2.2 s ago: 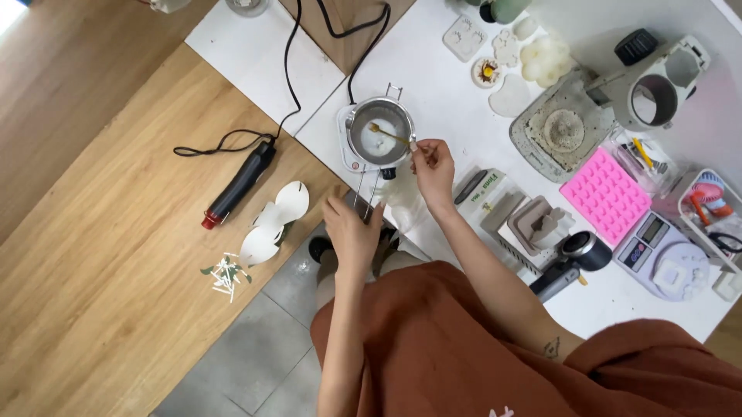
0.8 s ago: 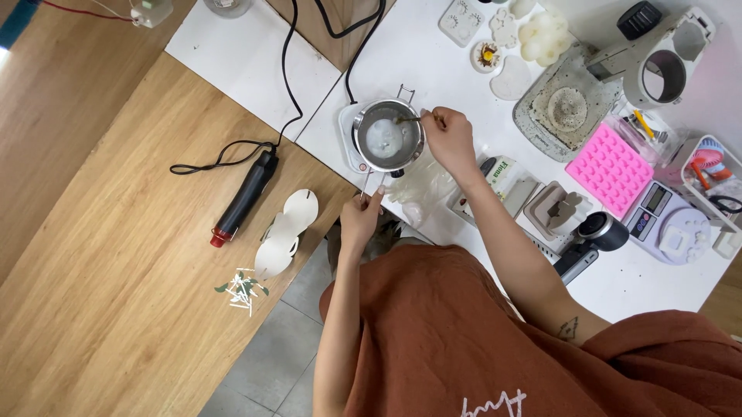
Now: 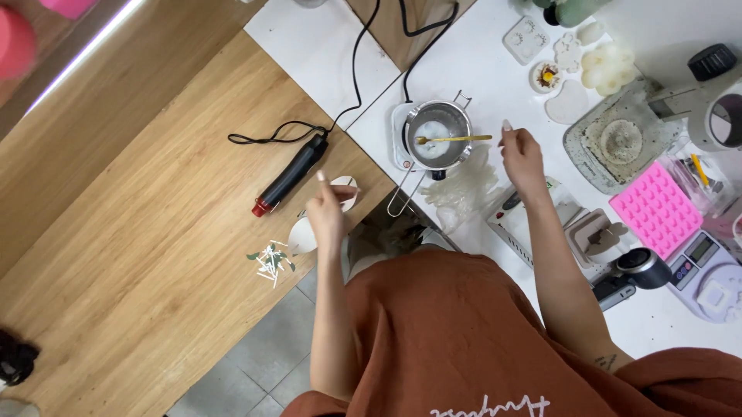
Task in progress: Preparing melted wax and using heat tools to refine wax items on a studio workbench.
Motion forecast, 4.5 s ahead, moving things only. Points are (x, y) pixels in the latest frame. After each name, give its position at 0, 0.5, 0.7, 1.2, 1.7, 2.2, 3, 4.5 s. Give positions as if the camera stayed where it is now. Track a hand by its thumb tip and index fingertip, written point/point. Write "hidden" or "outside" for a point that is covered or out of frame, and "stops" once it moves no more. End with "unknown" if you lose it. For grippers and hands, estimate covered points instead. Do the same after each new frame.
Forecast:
black heat gun with red nozzle: (291, 175) (304, 166) (295, 149) (325, 130) (316, 112) (252, 124) (448, 90) (424, 98)
left hand: (323, 176)/(346, 185) (306, 178)/(291, 159) (296, 168)/(284, 154) (312, 146)/(318, 115) (305, 119)/(308, 100) (264, 93)/(271, 106) (452, 78)/(438, 76) (406, 77)/(402, 82)
right hand: (506, 124)/(501, 145) (528, 128)/(526, 146) (531, 132)/(529, 150) (523, 132)/(520, 149) (327, 144)/(333, 95) (301, 176)/(296, 119) (489, 148)/(506, 139) (385, 186)/(378, 179)

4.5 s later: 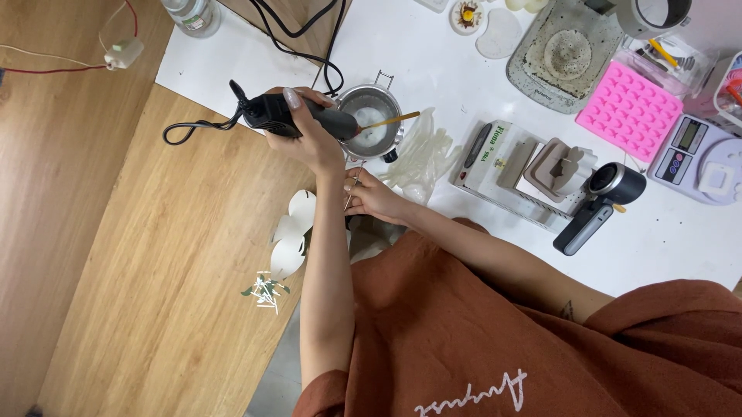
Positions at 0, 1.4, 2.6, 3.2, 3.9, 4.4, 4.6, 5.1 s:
black heat gun with red nozzle: (299, 116) (320, 101) (311, 101) (317, 103) (322, 106) (321, 98) (320, 92) (322, 91)
long gold spoon: (388, 120) (388, 120) (395, 120) (400, 118) stops
left hand: (292, 89)/(295, 92) (333, 77)/(330, 85) (325, 76)/(320, 84) (333, 80)/(328, 89) (340, 84)/(335, 93) (339, 76)/(334, 83) (339, 69)/(332, 75) (343, 71)/(337, 78)
right hand: (346, 185)/(339, 180) (405, 188)/(402, 185) (413, 109)/(425, 122) (417, 109)/(428, 121) stops

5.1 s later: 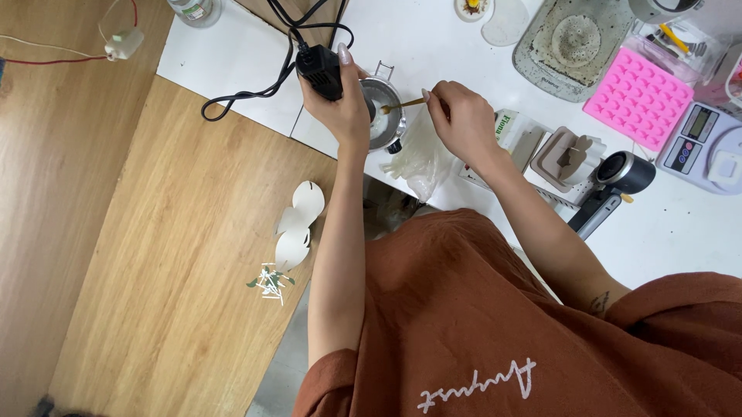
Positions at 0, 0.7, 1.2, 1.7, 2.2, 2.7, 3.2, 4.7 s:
black heat gun with red nozzle: (325, 75) (325, 76) (326, 68) (328, 57) (328, 56) (333, 63) (346, 75) (347, 60)
left hand: (345, 54)/(340, 62) (345, 55)/(341, 62) (348, 47)/(343, 57) (351, 36)/(345, 44) (350, 34)/(344, 41) (357, 43)/(337, 36) (372, 54)/(364, 62) (370, 39)/(358, 48)

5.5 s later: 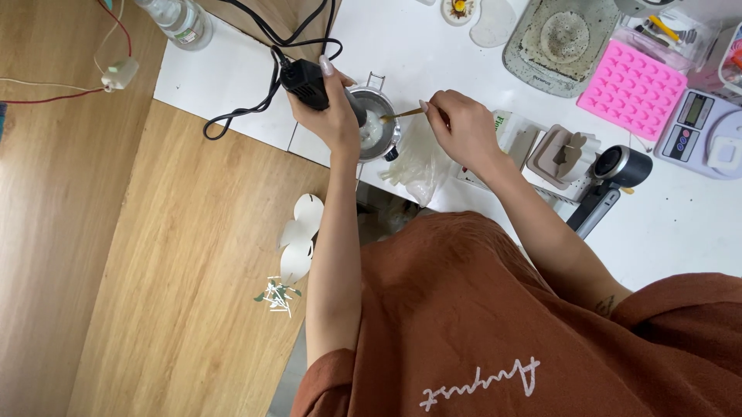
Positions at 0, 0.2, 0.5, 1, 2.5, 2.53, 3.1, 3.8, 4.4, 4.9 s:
black heat gun with red nozzle: (314, 89) (313, 92) (297, 83) (235, 153) (255, 192) stops
steel melting pot with wire handle: (371, 124) (371, 124) (371, 124) (371, 124) (370, 120) (369, 120) (361, 122) (359, 108) stops
long gold spoon: (407, 112) (406, 113) (405, 116) (403, 113) (403, 108) (403, 108) (404, 111) (383, 97) stops
left hand: (331, 63)/(327, 75) (328, 65)/(328, 80) (312, 57)/(317, 74) (272, 116)/(241, 120) (399, 180)/(419, 182) (403, 179)/(422, 181) (418, 157)/(432, 153) (337, 218)/(306, 212) (324, 197)/(303, 186) (321, 205)/(314, 188)
right hand: (425, 106)/(431, 113) (423, 106)/(431, 113) (422, 108)/(432, 116) (425, 110)/(422, 105) (427, 89)/(424, 92) (428, 87)/(425, 91) (431, 90)/(427, 93) (412, 82)/(406, 81) (416, 74)/(412, 76) (412, 78)/(409, 80)

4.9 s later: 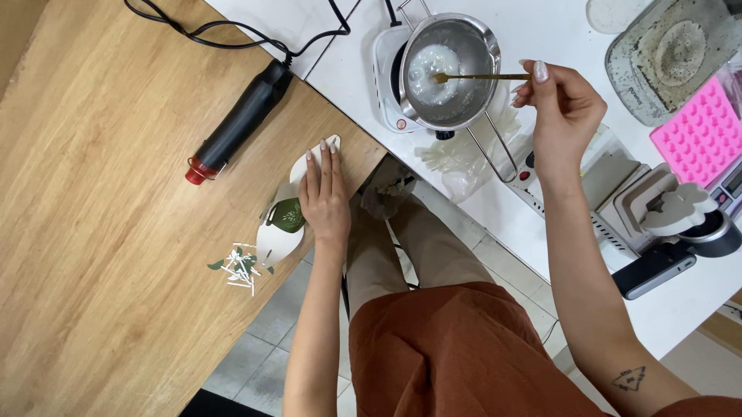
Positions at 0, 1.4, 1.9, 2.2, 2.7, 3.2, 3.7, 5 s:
steel melting pot with wire handle: (450, 72) (450, 72) (440, 80) (446, 85) (489, 98) (521, 98) (538, 85) (546, 85)
long gold spoon: (487, 76) (497, 77) (519, 79) (528, 78) (580, 82) (664, 101) (676, 105) (703, 113)
left hand: (330, 171)/(330, 149) (354, 176)/(341, 152) (489, 153)/(498, 156) (457, 163)/(463, 189) (465, 183)/(457, 207) (483, 189)/(470, 206) (490, 187)/(469, 212) (502, 190)/(484, 224)
right hand: (540, 68)/(525, 67) (552, 62)/(539, 64) (586, 71)/(565, 73) (600, 70)/(577, 71) (678, 79)/(651, 74) outside outside outside

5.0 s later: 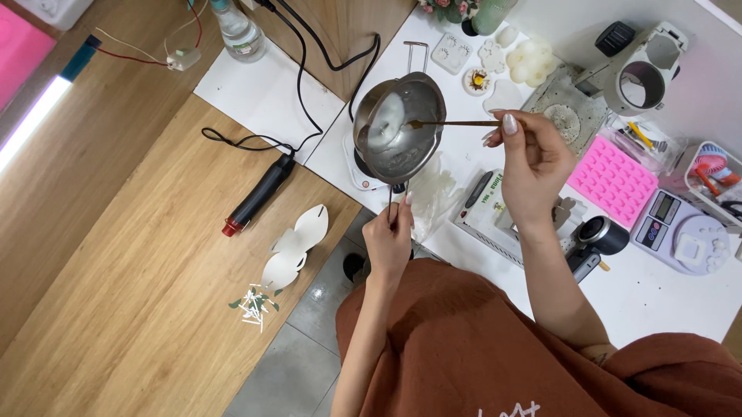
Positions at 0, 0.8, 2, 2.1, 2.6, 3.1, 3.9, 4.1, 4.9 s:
steel melting pot with wire handle: (399, 129) (401, 126) (384, 128) (382, 126) (384, 134) (375, 155) (372, 141) (372, 141) hidden
long gold spoon: (461, 123) (445, 127) (422, 139) (419, 145) (416, 162) (436, 150) (404, 183) (375, 210) (355, 217)
left hand: (407, 199)/(406, 228) (408, 199)/(404, 223) (400, 198)/(399, 217) (397, 197)/(397, 217) (396, 198)/(396, 222) (393, 202)/(402, 229) (346, 240)/(324, 222) (330, 235)/(319, 211) (314, 240)/(318, 218)
right hand: (509, 121)/(500, 114) (487, 128)/(475, 128) (463, 149)/(453, 145) (459, 152)/(448, 150) (454, 153)/(437, 160) (477, 140)/(460, 148) (440, 174)/(426, 179) (409, 208)/(395, 211) (377, 223)/(371, 222)

